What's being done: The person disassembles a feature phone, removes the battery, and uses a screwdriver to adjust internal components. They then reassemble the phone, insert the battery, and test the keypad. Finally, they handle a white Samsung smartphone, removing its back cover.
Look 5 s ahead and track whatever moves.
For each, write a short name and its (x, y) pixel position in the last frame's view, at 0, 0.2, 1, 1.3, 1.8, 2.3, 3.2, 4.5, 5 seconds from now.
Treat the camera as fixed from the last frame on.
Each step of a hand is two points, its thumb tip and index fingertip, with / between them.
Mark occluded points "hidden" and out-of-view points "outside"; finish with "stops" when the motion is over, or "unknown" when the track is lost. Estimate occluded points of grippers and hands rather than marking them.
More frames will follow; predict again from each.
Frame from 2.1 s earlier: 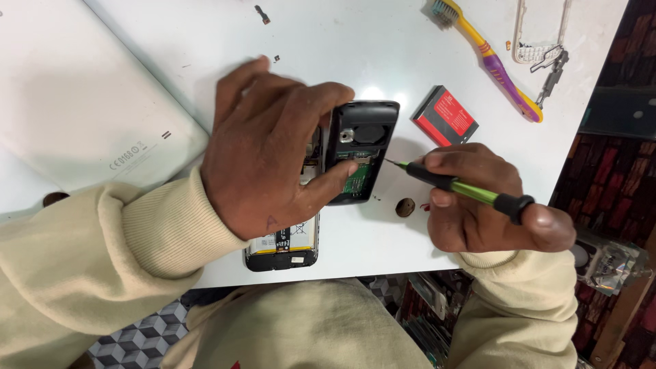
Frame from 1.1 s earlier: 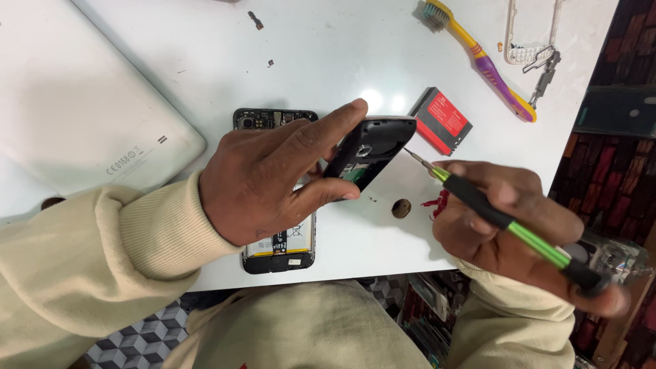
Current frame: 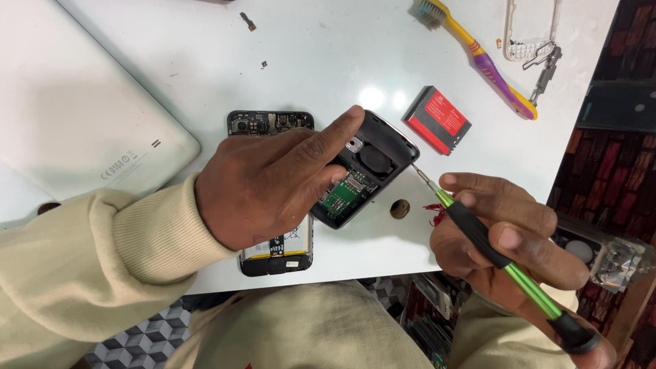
green and black screwdriver: (502, 260) (505, 261) (493, 238) (480, 235) (468, 223) (454, 220) (463, 208) (447, 169) (436, 160)
opened smartphone with exposed internals: (277, 236) (277, 236) (277, 236) (277, 236) (277, 236) (277, 236) (277, 236) (274, 190) (273, 187)
left hand: (342, 183)/(354, 111) (346, 186)/(358, 114) (345, 186)/(356, 119) (343, 185)/(357, 122) (344, 184)/(360, 128) (345, 182)/(356, 115) (342, 182)/(356, 127) (338, 189)/(342, 172) (330, 184)/(340, 176)
right hand: (450, 229)/(536, 238) (452, 232)/(561, 270) (458, 219)/(512, 200) (446, 211)/(499, 203) (428, 212)/(519, 280) (422, 191)/(500, 258) (423, 209)/(467, 179) (404, 178)/(501, 184) (485, 177)/(422, 150)

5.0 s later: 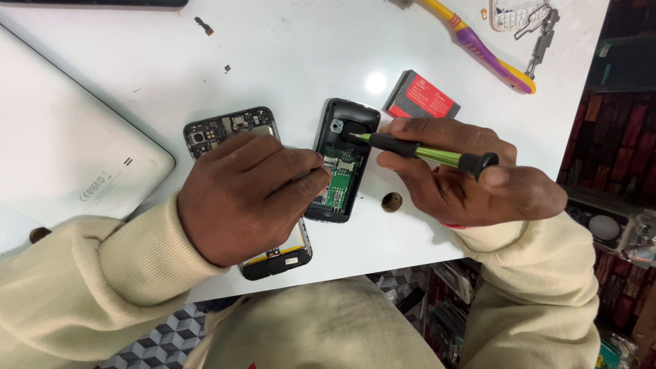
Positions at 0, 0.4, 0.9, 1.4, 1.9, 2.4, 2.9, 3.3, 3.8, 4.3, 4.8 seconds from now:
green and black screwdriver: (422, 152) (417, 152) (390, 187) (401, 146) (460, 176) (415, 314) (412, 154) (400, 132) (400, 126) stops
red phone battery: (421, 100) (421, 100) (421, 100) (421, 100) (421, 100) (421, 100) (421, 100) (421, 100) (421, 100) (432, 97) (446, 123)
left hand: (312, 184)/(320, 176) (316, 192)/(321, 177) (322, 205)/(321, 178) (322, 211)/(305, 166) (328, 218)/(320, 118) (336, 204)/(321, 102) (340, 197)/(321, 103) (342, 203)/(330, 116) (334, 204)/(322, 142) (338, 200)/(326, 134) (335, 199)/(327, 132)
right hand: (474, 167)/(409, 141) (456, 166)/(394, 141) (364, 191)/(432, 208) (394, 155)/(441, 144) (457, 201)/(496, 181) (426, 327)/(418, 333) (402, 169)/(407, 150) (377, 139)/(392, 112) (431, 339)/(423, 326) (414, 118)/(423, 85) (428, 112)/(449, 98)

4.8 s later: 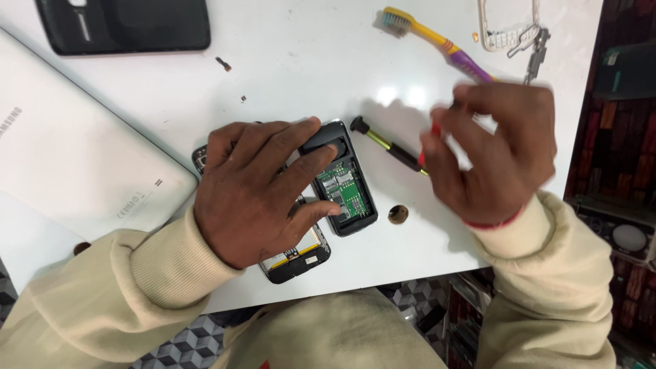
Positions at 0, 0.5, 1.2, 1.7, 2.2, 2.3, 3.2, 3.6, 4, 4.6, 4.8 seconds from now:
red phone battery: (439, 138) (353, 192) (347, 210) (335, 214) (347, 200) (347, 199) (348, 198) (344, 199) stops
left hand: (338, 214)/(327, 153) (337, 215)/(329, 155) (332, 210)/(327, 160) (321, 199)/(323, 140) (331, 209)/(330, 146) (328, 207)/(329, 148) (331, 210)/(323, 156) (331, 211)/(323, 165) (342, 234)/(317, 169) (336, 211)/(318, 163) (339, 216)/(318, 169)
right hand: (419, 130)/(436, 117) (361, 187)/(367, 170) (371, 211)/(363, 190) (339, 231)/(325, 188) (358, 207)/(353, 173) (356, 204)/(348, 168) (369, 251)/(339, 164) (372, 247)/(334, 173) (368, 242)/(333, 174) (363, 240)/(334, 175) (358, 243)/(341, 171)

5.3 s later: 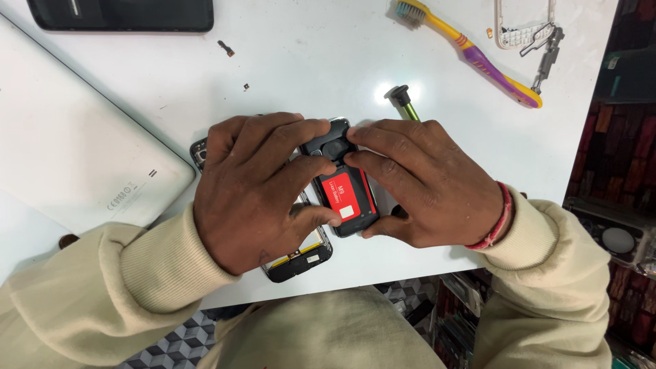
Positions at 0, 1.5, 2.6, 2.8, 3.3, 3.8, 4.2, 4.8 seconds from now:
black feature phone: (340, 176) (340, 179) (360, 194) (359, 193) (358, 188) (363, 198) (344, 163) (340, 160)
opened smartphone with exposed internals: (262, 199) (278, 213) stops
left hand: (340, 223)/(323, 169) (339, 213)/(319, 150) (350, 217)/(344, 180) (349, 216)/(343, 182) (346, 214)/(348, 175) (356, 216)/(352, 180) (335, 179)/(329, 146) (328, 173)/(325, 139)
right hand: (362, 241)/(351, 157) (359, 219)/(378, 125) (370, 211)/(376, 179) (371, 212)/(377, 179) (372, 203)/(373, 178) (374, 214)/(379, 186) (357, 193)/(382, 146) (346, 203)/(363, 177)

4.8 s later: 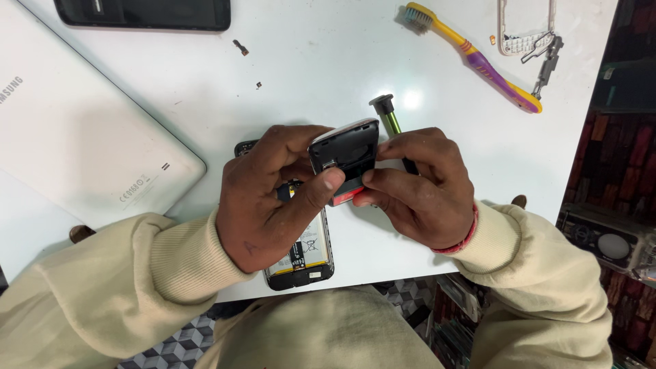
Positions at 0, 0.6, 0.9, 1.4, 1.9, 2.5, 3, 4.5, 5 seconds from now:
black feature phone: (345, 161) (343, 160) (347, 157) (350, 163) (336, 153) (338, 165) (346, 167) (357, 170) (350, 162)
red phone battery: (348, 192) (370, 203) (361, 189) (356, 192) (349, 185) (347, 191) (351, 191) (355, 195) (353, 186)
left hand: (334, 174)/(331, 140) (333, 172)/(326, 130) (336, 176)/(329, 126) (346, 195)/(332, 125) (324, 169)/(315, 106) (323, 170)/(318, 107) (338, 184)/(328, 105) (345, 197)/(336, 135) (340, 190)/(319, 91)
right hand: (350, 203)/(368, 178) (396, 198)/(403, 197) (375, 190)/(397, 169) (364, 181)/(385, 162) (340, 224)/(363, 151) (338, 230)/(361, 172) (353, 224)/(383, 156) (377, 188)/(366, 155) (405, 225)/(434, 218)

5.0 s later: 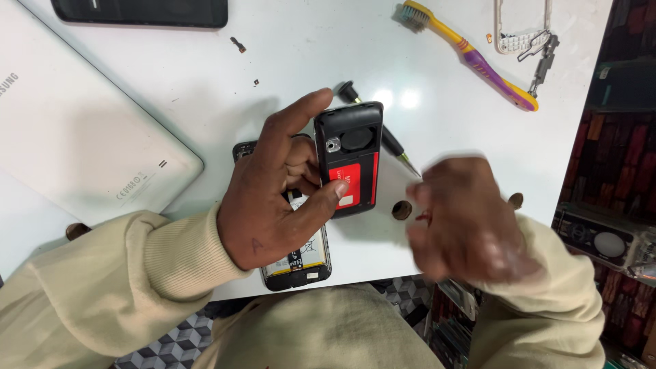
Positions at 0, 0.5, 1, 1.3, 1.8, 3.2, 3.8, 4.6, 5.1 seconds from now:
black feature phone: (348, 159) (352, 158) (354, 161) (353, 156) (349, 160) (350, 154) (349, 159) (334, 134) (333, 153)
green and black screwdriver: (384, 134) (384, 134) (384, 134) (384, 134) (384, 134) (384, 134) (378, 184) (367, 143) (381, 134)
red phone battery: (352, 182) (353, 182) (355, 185) (354, 181) (349, 183) (349, 180) (351, 184) (341, 157) (336, 171)
left hand: (339, 186)/(318, 87) (335, 190)/(326, 92) (337, 195)/(325, 96) (336, 190)/(326, 93) (334, 192)/(321, 98) (334, 188)/(319, 96) (325, 187)/(313, 97) (324, 164)/(296, 71) (307, 155)/(309, 89)
right hand: (403, 222)/(432, 214) (363, 321)/(359, 313) (417, 345)/(407, 326) (387, 324)/(379, 319) (391, 339)/(394, 306) (355, 318)/(421, 311) (382, 183)/(390, 184) (375, 159)/(371, 134) (353, 185)/(336, 175)

